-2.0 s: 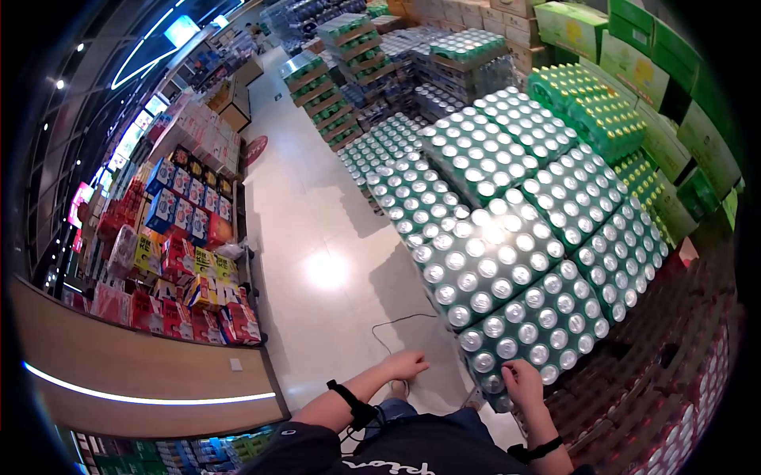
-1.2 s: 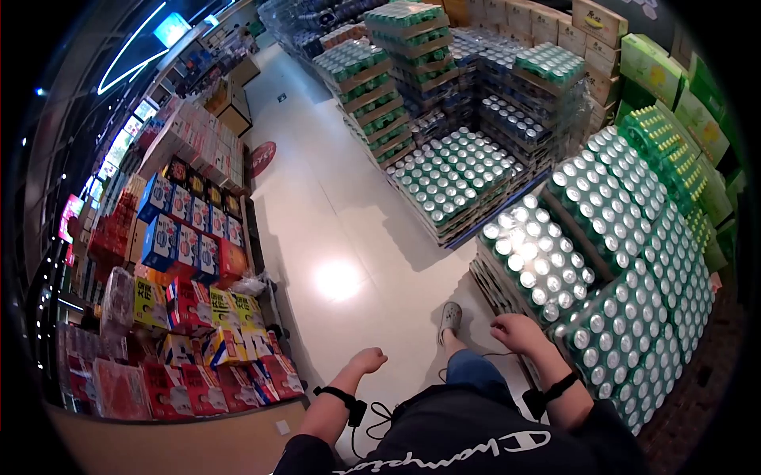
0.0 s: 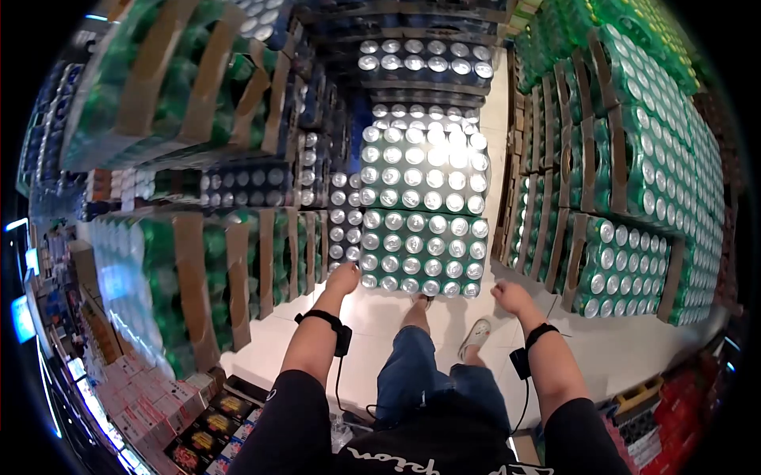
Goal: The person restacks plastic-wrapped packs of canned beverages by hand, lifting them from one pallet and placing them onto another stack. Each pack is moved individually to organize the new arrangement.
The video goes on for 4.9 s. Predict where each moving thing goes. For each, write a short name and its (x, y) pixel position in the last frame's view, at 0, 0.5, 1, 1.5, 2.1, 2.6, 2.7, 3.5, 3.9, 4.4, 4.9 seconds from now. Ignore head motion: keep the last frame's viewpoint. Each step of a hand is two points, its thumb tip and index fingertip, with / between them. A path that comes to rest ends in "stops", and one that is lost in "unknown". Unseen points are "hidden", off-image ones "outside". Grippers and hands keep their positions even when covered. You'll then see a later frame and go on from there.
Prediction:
shrink-wrapped pack of green cans: (422, 253) (421, 253) (426, 270) (529, 380) (643, 367) (649, 317) (652, 305) (659, 279) (650, 275) stops
left hand: (359, 270)/(354, 270) (358, 237)/(362, 240) (357, 255)/(364, 256) (424, 381)/(435, 378) (601, 356)/(594, 354) (611, 312)/(605, 317) (618, 304)/(610, 305) (630, 271)/(616, 265) (639, 333)/(625, 322) (383, 466)/(381, 448) (173, 417)/(169, 407)
right hand: (493, 290)/(498, 291) (488, 243)/(483, 253) (496, 267)/(487, 276) (610, 369)/(596, 374) (689, 368)/(680, 370) (697, 305)/(684, 308) (701, 292)/(688, 296) (685, 315)/(691, 298) (681, 310)/(682, 297) (534, 415)/(526, 398) (269, 413)/(268, 397)

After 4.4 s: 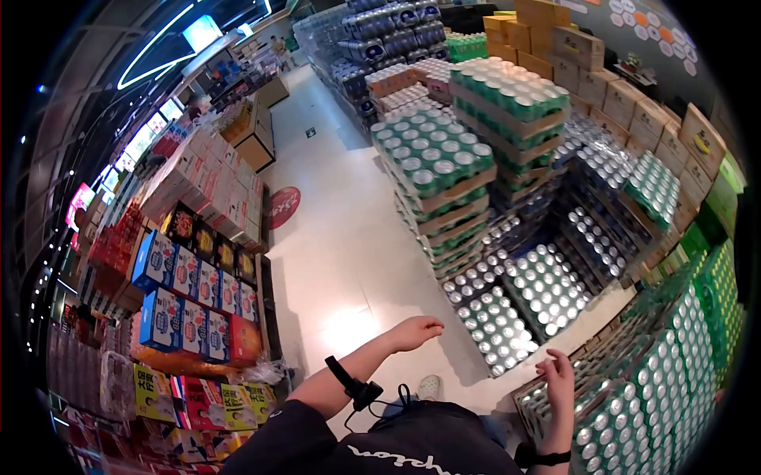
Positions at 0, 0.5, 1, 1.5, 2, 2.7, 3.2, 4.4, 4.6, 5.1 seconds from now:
shrink-wrapped pack of green cans: (433, 151) (433, 151) (427, 148) (431, 155) (436, 233) outside hidden hidden hidden hidden
left hand: (441, 329)/(443, 327) (403, 183)/(401, 180) (394, 113)/(395, 116) (408, 111)/(410, 120) (438, 150)/(429, 158) outside unknown
right hand: (547, 362)/(548, 353) (492, 227)/(485, 229) (470, 166)/(469, 171) (462, 156)/(454, 170) (441, 308)/(434, 299) outside unknown

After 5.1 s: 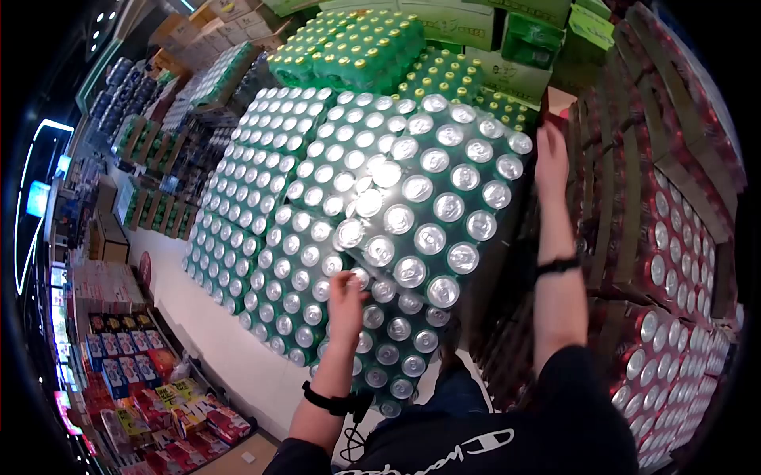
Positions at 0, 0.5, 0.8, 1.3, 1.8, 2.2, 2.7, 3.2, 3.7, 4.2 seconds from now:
shrink-wrapped pack of green cans: (434, 198) (443, 172) (444, 164) (446, 166) (454, 155) stops
left hand: (350, 277)/(349, 273) (390, 231)/(400, 218) (383, 209)/(342, 213) (374, 200)/(361, 196) (257, 376)/(258, 367) (208, 437)/(210, 433) (154, 390)/(156, 387) (120, 324)/(120, 323) (100, 247)/(99, 245) (110, 203)/(113, 203)
right hand: (532, 135)/(539, 127) (490, 211)/(511, 192) (481, 207)/(508, 185) (485, 209)/(502, 184) (454, 300)/(467, 281) (236, 409)/(236, 399) (178, 344)/(181, 335) (126, 278)/(130, 274) (124, 230)/(129, 226) (124, 202)/(134, 201)

